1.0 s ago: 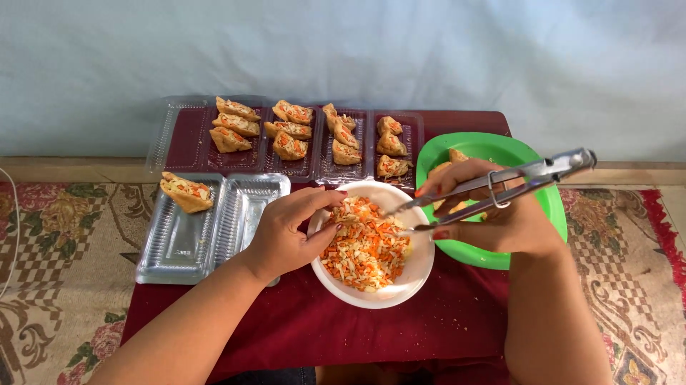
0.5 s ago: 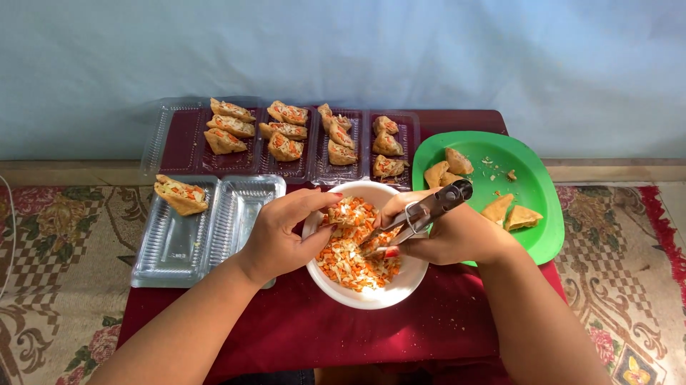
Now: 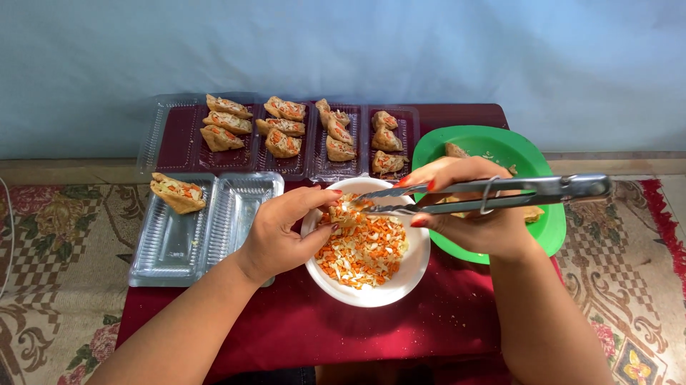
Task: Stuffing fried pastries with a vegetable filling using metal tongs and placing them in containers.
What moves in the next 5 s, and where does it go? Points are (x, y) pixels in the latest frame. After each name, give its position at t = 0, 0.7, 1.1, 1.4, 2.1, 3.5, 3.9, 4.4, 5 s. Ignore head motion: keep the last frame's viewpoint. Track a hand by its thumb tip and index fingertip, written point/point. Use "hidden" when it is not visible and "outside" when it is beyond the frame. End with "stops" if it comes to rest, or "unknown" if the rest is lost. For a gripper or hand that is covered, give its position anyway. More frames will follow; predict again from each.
metal tongs: (485, 196) (465, 198) (488, 246) (489, 254) (429, 250) (433, 233) (433, 238) (438, 238) (429, 232)
stuffed fried pastry: (345, 212) (347, 221) (346, 238) (342, 235) (334, 230) stops
left hand: (331, 223)/(336, 197) (329, 228)/(339, 205) (321, 245)/(346, 219) (328, 244)/(332, 209) (319, 235)/(309, 216) (323, 238)/(308, 220) (319, 236)/(310, 223) (319, 236)/(313, 229) (325, 233)/(313, 228)
right hand: (410, 220)/(431, 189) (407, 226)/(421, 193) (433, 264)/(455, 233) (430, 271)/(456, 239) (392, 254)/(395, 237) (368, 251)/(391, 220) (381, 265)/(393, 230) (391, 249)/(404, 232) (371, 250)/(392, 217)

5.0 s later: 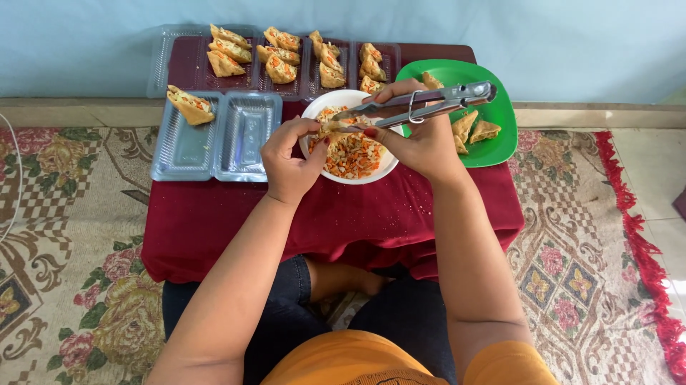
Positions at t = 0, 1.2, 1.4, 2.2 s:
metal tongs: (413, 107) (413, 110) (426, 117) (435, 137)
right hand: (367, 127)/(384, 97) (364, 126)/(384, 97) (380, 131)/(399, 103) (391, 139)/(414, 120)

